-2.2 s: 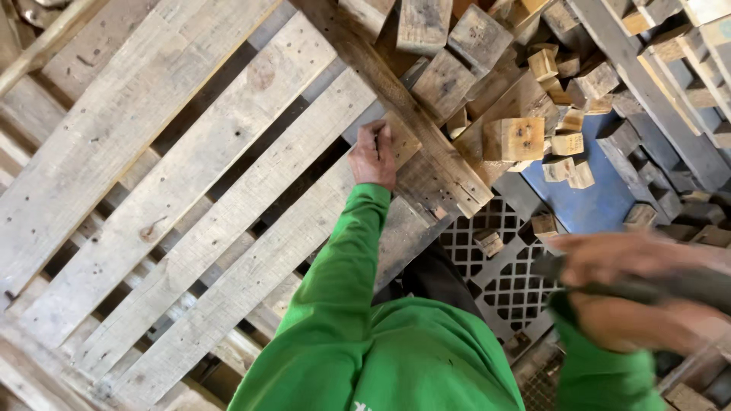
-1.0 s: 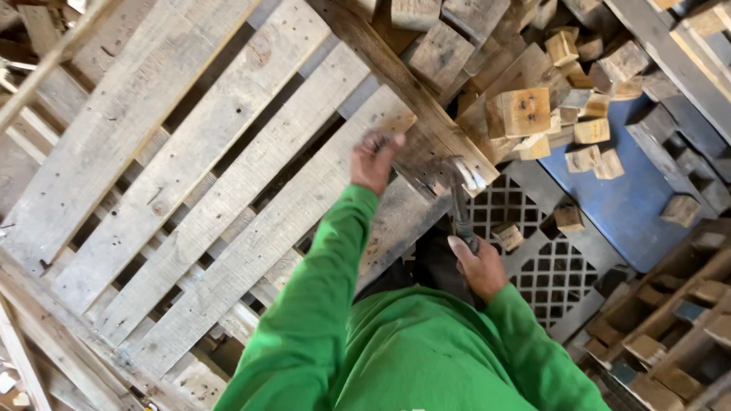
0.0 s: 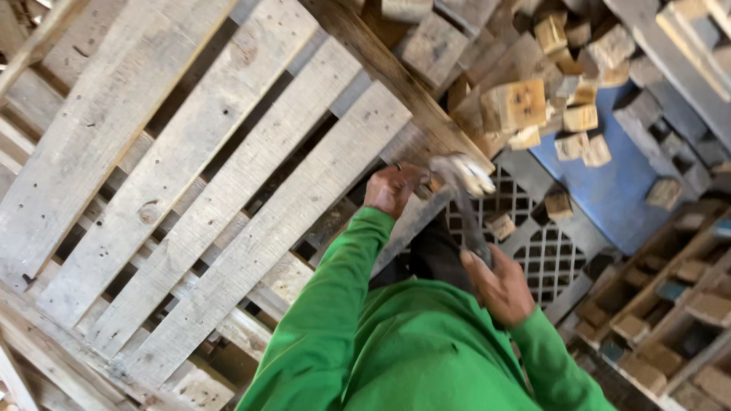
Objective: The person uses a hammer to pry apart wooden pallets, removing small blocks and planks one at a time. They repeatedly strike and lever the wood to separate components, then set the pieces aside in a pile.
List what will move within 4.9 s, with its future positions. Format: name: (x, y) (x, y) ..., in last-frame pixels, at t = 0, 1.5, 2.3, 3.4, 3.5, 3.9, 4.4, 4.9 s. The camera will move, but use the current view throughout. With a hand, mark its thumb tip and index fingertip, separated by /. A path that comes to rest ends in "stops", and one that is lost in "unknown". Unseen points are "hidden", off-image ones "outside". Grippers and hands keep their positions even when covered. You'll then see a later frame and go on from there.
claw hammer with grey wrapped handle: (468, 219) (504, 207) (456, 159) (360, 184) (361, 192) (371, 196) stops
yellowish wooden block with nail holes: (515, 105) (515, 105) (515, 105) (515, 105) (515, 105) (512, 97) (488, 91) (351, 240)
small bunch of nails: (402, 174) (357, 114) (352, 160) hidden hidden hidden hidden hidden
left hand: (419, 178)/(427, 167) (367, 106)/(361, 93) (336, 135)/(348, 136) (310, 271)/(318, 274) (313, 278)/(328, 280) (305, 288)/(311, 289) (301, 276)/(300, 272) (305, 278)/(312, 272)
right hand: (470, 259)/(472, 267) (484, 252)/(489, 264) (472, 186)/(477, 171) (375, 205)/(363, 185) (378, 215)/(369, 206) (509, 112)/(560, 74) (486, 122)/(517, 60) (373, 258)/(336, 224)

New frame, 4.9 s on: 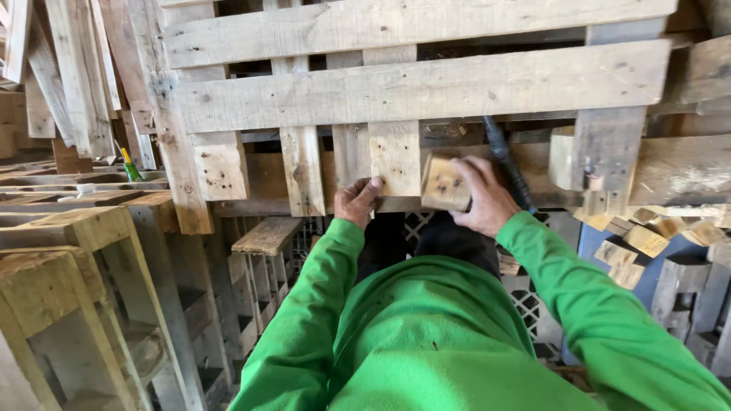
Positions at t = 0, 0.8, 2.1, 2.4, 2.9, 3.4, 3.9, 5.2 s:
claw hammer with grey wrapped handle: (503, 158) (503, 158) (495, 140) (498, 132) (489, 155) (467, 137) (466, 133) (515, 142)
yellowish wooden block with nail holes: (448, 183) (424, 176) hidden hidden hidden hidden hidden hidden
small bunch of nails: hidden (347, 188) (328, 218) (364, 198) (359, 160) (363, 152) (363, 149) (363, 162)
left hand: (378, 178)/(382, 180) (377, 190)/(372, 181) (330, 217)/(330, 203) (356, 193)/(361, 186) (365, 151)/(362, 149) (375, 141)/(369, 139) (379, 139)/(373, 135) (380, 153)/(365, 151)
right hand: (447, 214)/(451, 159) (411, 207)/(424, 144) (479, 167)/(500, 127) (488, 154)/(503, 124) (513, 190)/(509, 183) (491, 173)/(493, 163) (479, 183)/(481, 173) (539, 163)/(543, 178)

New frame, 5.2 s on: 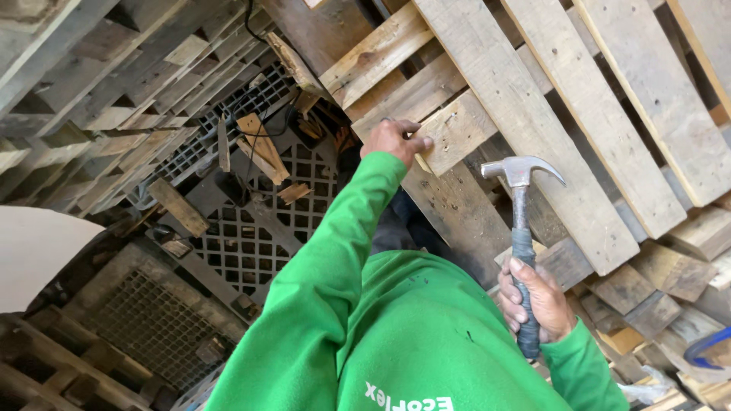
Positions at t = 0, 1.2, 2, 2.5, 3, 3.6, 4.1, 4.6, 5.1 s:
claw hammer with grey wrapped handle: (521, 234) outside (511, 164) (523, 153) (498, 171) (489, 194) (497, 208) (496, 201) (484, 198)
small bunch of nails: (408, 134) hidden hidden hidden hidden (423, 133) (403, 126) (396, 165) (417, 152)
left hand: (429, 142)/(415, 128) (380, 117)/(389, 122) (378, 118)/(386, 126) (377, 128)/(379, 126) (379, 116)/(375, 113) (434, 137)/(434, 130) (421, 133)/(419, 131) (406, 180)/(409, 172) (417, 154)/(422, 156)
right hand: (517, 260)/(504, 271) (702, 282)/(608, 237) (513, 199)/(507, 201) (522, 185)/(513, 198) (490, 206)/(490, 221) (480, 224)/(477, 231) (487, 232)/(483, 242) (490, 228)/(486, 242) (480, 225)/(473, 232)

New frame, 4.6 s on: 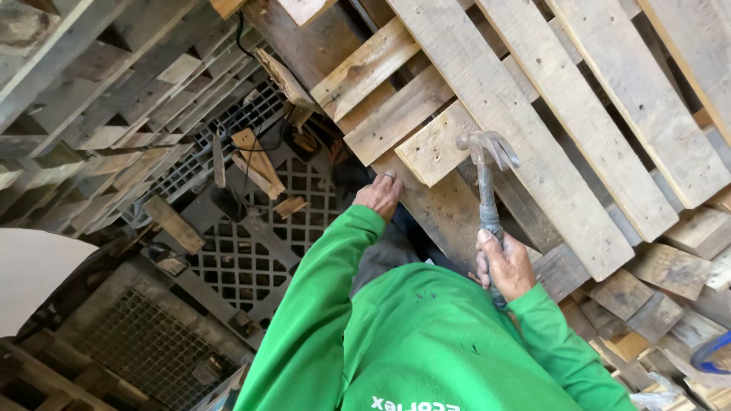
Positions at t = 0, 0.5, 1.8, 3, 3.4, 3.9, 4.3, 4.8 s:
claw hammer with grey wrapped handle: (488, 208) (477, 205) (538, 211) outside (612, 274) (533, 236) (495, 219) (533, 237)
small bunch of nails: (388, 175) (408, 161) (407, 130) hidden hidden hidden hidden (392, 160)
left hand: (399, 190)/(402, 182) (408, 163)/(413, 165) (420, 129)/(433, 118) (393, 110)/(391, 116) (390, 110)/(391, 117) (386, 113)/(390, 118) (386, 115)/(390, 124) (398, 155)/(404, 162)
right hand: (483, 234)/(480, 249) (473, 232)/(467, 239) (520, 254)/(509, 256) (647, 275)/(608, 262) (716, 311)/(671, 276) (639, 267)/(609, 241) (490, 247)/(487, 254) (554, 242)/(535, 275)

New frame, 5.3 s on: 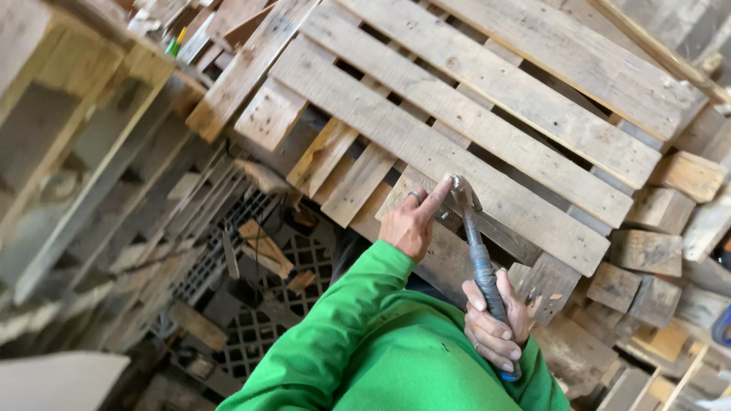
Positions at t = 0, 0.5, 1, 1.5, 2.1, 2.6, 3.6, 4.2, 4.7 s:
claw hammer with grey wrapped handle: (481, 263) (470, 182) (445, 184) (434, 167) stops
weathered grey-brown wooden block: (614, 287) (614, 287) (614, 287) (598, 308) (536, 231) (289, 152) (296, 140) hidden hidden
small bunch of nails: (416, 199) (400, 226) (441, 236) (506, 277) hidden hidden hidden hidden hidden
left hand: (428, 213)/(448, 179) (411, 226)/(417, 225) (439, 236)/(444, 235) (509, 283)/(509, 286) (311, 177)/(320, 167) (261, 128)/(265, 140) (280, 147)/(233, 107) (272, 151)/(224, 111) (264, 162)/(228, 127)
right hand: (505, 269)/(487, 305) (461, 223)/(483, 213) (453, 254)/(461, 244) (556, 303)/(612, 321) (520, 273)/(549, 233) (306, 187)/(313, 136) (289, 173)/(310, 124) (283, 175)/(286, 142) (279, 171)/(289, 134)

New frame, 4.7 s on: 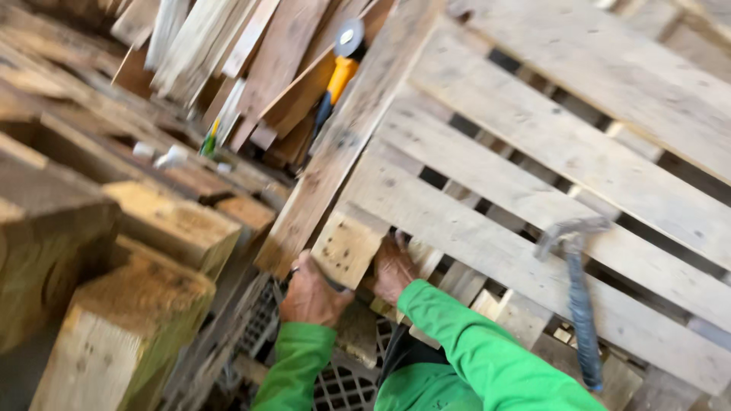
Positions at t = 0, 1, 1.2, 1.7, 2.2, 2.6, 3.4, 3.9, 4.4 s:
claw hammer with grey wrapped handle: (579, 297) (579, 297) (579, 297) (579, 297) (579, 297) (579, 297) (579, 297) (552, 265) (492, 364)
left hand: (354, 290)/(306, 251) (665, 407)/(644, 383) (677, 385)/(659, 360) (439, 46)/(418, 48) outside/(429, 25) outside/(429, 18) (498, 230)/(512, 230) (279, 336)/(268, 318) (319, 217)/(315, 210)
right hand: (361, 280)/(366, 235) outside (728, 376)/outside outside outside outside (553, 328)/(567, 311) (541, 291)/(554, 264) (506, 383)/(512, 364)

